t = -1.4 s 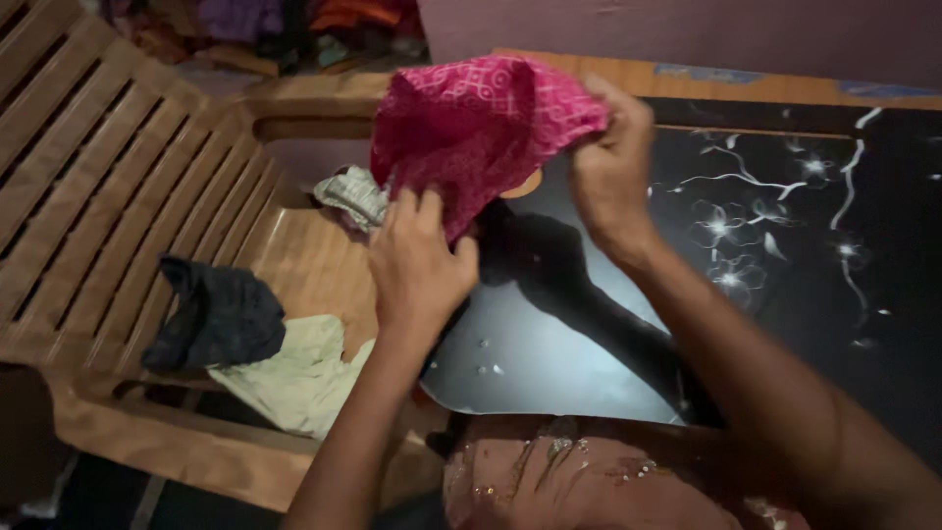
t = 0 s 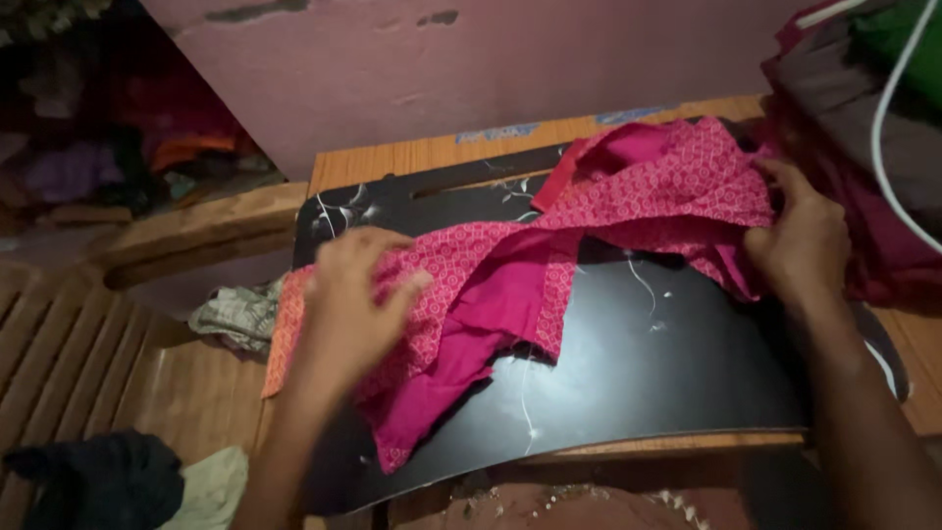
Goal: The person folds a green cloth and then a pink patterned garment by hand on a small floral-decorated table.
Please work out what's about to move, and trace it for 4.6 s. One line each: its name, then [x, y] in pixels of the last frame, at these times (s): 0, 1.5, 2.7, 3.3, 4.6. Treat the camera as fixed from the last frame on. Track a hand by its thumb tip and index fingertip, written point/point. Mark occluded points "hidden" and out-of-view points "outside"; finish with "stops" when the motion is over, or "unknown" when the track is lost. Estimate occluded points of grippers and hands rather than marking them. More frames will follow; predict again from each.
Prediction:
pink patterned blouse: [523, 250] [515, 110] [562, 237] [554, 237] [496, 261]
left hand: [418, 271]/[402, 243] [276, 84]/[274, 26] [410, 329]/[401, 284] [388, 315]/[364, 257] [474, 319]/[462, 279]
right hand: [762, 220]/[763, 161] [794, 64]/outside [610, 359]/[578, 296] [737, 277]/[772, 236] [574, 268]/[551, 254]

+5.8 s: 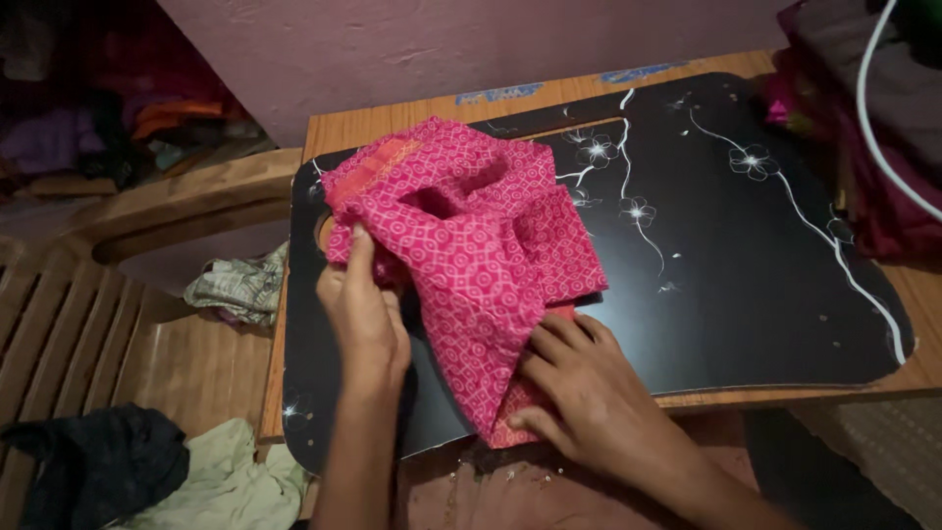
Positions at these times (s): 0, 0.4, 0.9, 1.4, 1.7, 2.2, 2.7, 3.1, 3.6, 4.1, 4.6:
pink patterned blouse: [464, 258] [454, 250] [524, 216] [509, 224] [509, 195] [482, 198] [395, 290] [507, 283] [516, 296] [491, 268] [363, 183]
left hand: [358, 230]/[371, 227] [326, 210]/[339, 205] [439, 249]/[444, 267] [455, 264]/[457, 258] [456, 265]/[460, 258] [253, 200]/[210, 153] [216, 41]/[175, 29] [467, 125]/[481, 97] [478, 149]/[497, 106] [425, 128]/[444, 124] [157, 31]/[162, 12]
right hand: [517, 428]/[519, 360] [530, 409]/[517, 381] [737, 138]/[708, 137] [600, 242]/[598, 215] [501, 285]/[484, 249] [623, 97]/[629, 86] [464, 252]/[458, 256] [497, 116]/[503, 104] [508, 136]/[496, 61] [505, 213]/[467, 167] [592, 125]/[577, 91]

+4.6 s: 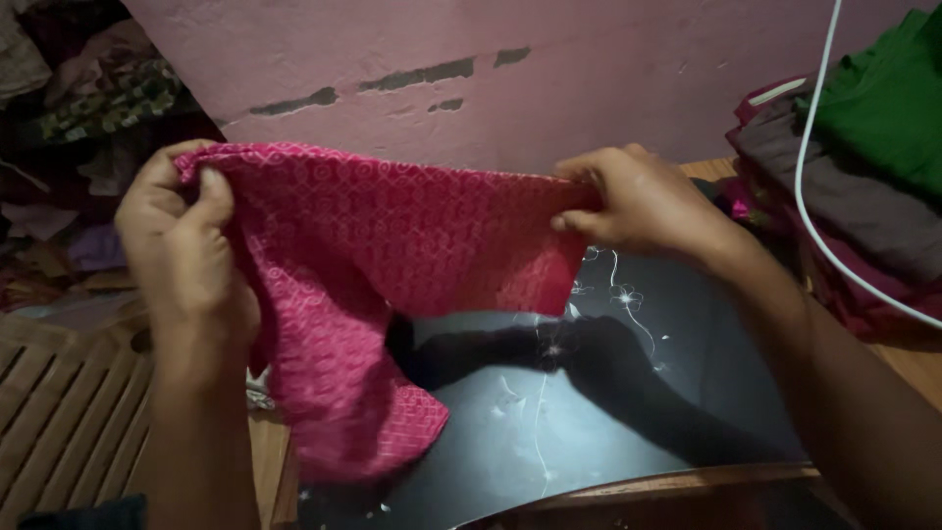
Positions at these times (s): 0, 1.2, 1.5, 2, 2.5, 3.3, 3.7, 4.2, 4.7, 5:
pink patterned blouse: [368, 272] [581, 209] [420, 334] [452, 307] [454, 303] [452, 288] [455, 308] [452, 313] [462, 315] [452, 313]
left hand: [217, 163]/[224, 151] [378, 204]/[386, 206] [335, 308]/[340, 305] [426, 310]/[404, 271] [414, 310]/[400, 260] [396, 348]/[410, 310] [442, 384]/[443, 351] [460, 373]/[458, 349] [454, 391]/[450, 357] [453, 381]/[457, 355]
right hand: [561, 222]/[548, 195] [643, 222]/[634, 198] [469, 425]/[433, 403] [543, 307]/[535, 262] [561, 213]/[557, 212] [585, 266]/[585, 259] [634, 297]/[610, 282] [596, 286]/[589, 270] [613, 317]/[606, 303] [603, 331]/[588, 298]

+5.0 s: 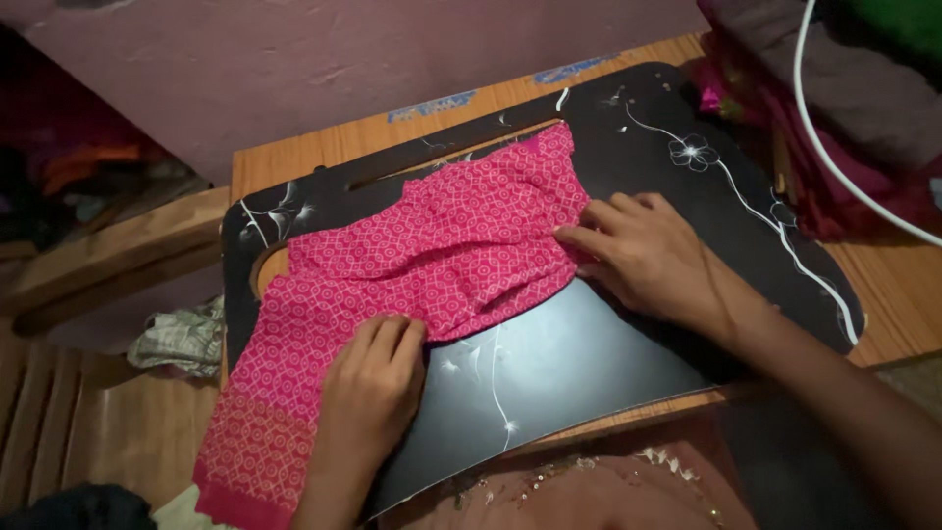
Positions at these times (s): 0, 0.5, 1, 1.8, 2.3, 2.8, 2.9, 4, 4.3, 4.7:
pink patterned blouse: [405, 272] [432, 243] [468, 203] [447, 252] [461, 234] [447, 244] [418, 250] [441, 238] [426, 254] [428, 253]
left hand: [417, 349]/[418, 320] [287, 339]/[297, 291] [170, 245]/[177, 200] [383, 365]/[376, 349] [409, 282]/[371, 229] [397, 275]/[363, 228] [393, 276]/[361, 230] [373, 289]/[341, 246] [330, 347]/[295, 298] [268, 431]/[237, 395]
right hand: [579, 271]/[560, 235] [620, 171]/[614, 157] [658, 45]/[642, 9] [608, 242]/[579, 209] [560, 159]/[571, 113] [507, 187]/[505, 135] [428, 263]/[420, 205] [524, 211]/[527, 157] [578, 191]/[587, 142] [473, 331]/[435, 260]

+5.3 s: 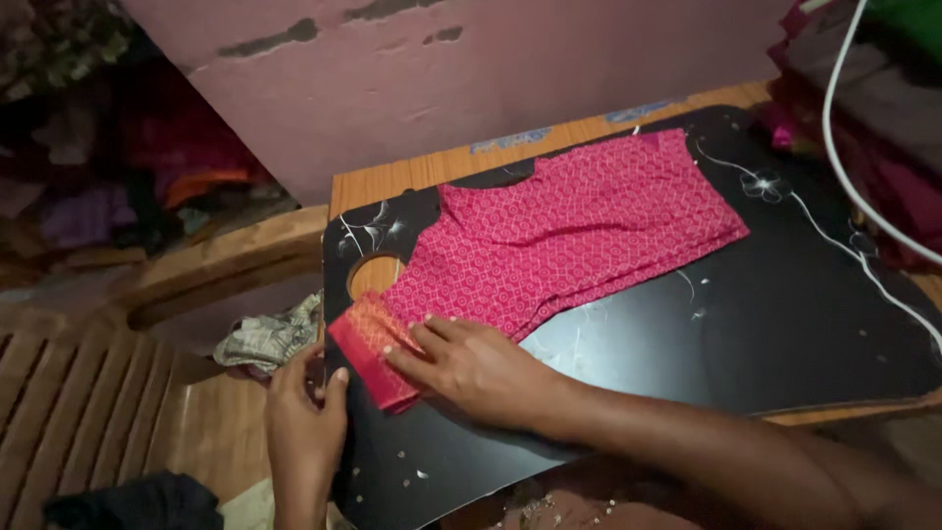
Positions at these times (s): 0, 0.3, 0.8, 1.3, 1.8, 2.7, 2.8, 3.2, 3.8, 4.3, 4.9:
pink patterned blouse: [537, 250] [526, 257] [527, 258] [555, 251] [568, 248] [575, 233] [566, 243] [559, 239] [555, 246] [546, 255] [545, 260]
left hand: [340, 374]/[322, 347] [351, 360]/[318, 331] [335, 340]/[346, 331] [352, 246]/[405, 224] [441, 260]/[467, 279] [463, 278]/[446, 263] [461, 280]/[443, 264] [458, 279]/[442, 263] [443, 281]/[434, 267] [454, 336]/[455, 330] [506, 348]/[522, 281]
right hand: [425, 401]/[394, 348] [437, 411]/[396, 350] [439, 453]/[392, 330] [511, 311]/[492, 282] [597, 223]/[579, 226] [499, 266]/[502, 211] [513, 249]/[520, 199] [559, 220]/[565, 167] [585, 208]/[595, 159] [530, 352]/[518, 277] [614, 315]/[575, 271]

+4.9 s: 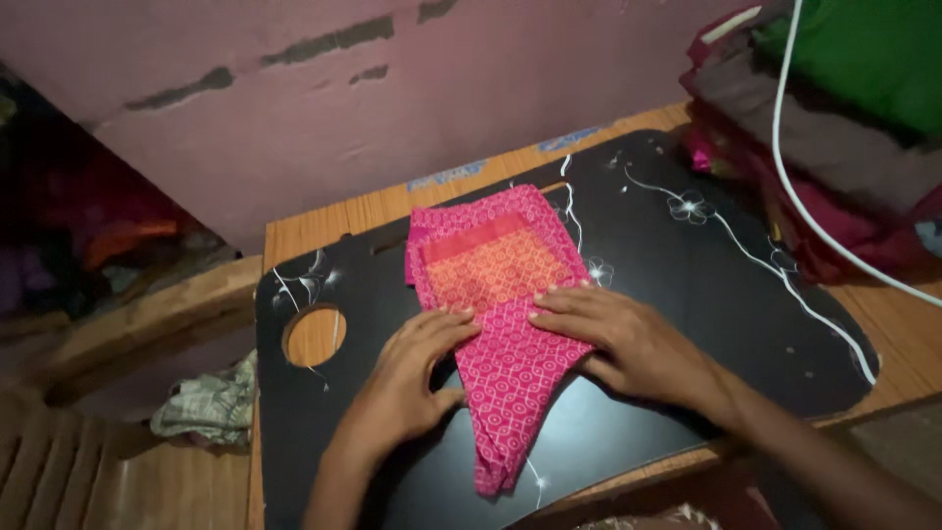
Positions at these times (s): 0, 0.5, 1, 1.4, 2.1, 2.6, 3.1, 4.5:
pink patterned blouse: [500, 302] [495, 253] [500, 245] [501, 241] [582, 216] [611, 194] [632, 209] [621, 240]
left hand: [468, 397]/[480, 325] [465, 291]/[442, 276] [459, 290]/[443, 271] [461, 291]/[461, 267] [443, 317]/[444, 296] [446, 320]/[452, 308] [450, 311]/[455, 302] [595, 277]/[551, 217]
right hand: [574, 352]/[530, 312] [527, 249]/[540, 219] [464, 289]/[461, 233] [471, 284]/[469, 229] [588, 259]/[551, 211] [554, 239]/[612, 229] [573, 176]/[616, 151] [562, 238]/[558, 195]

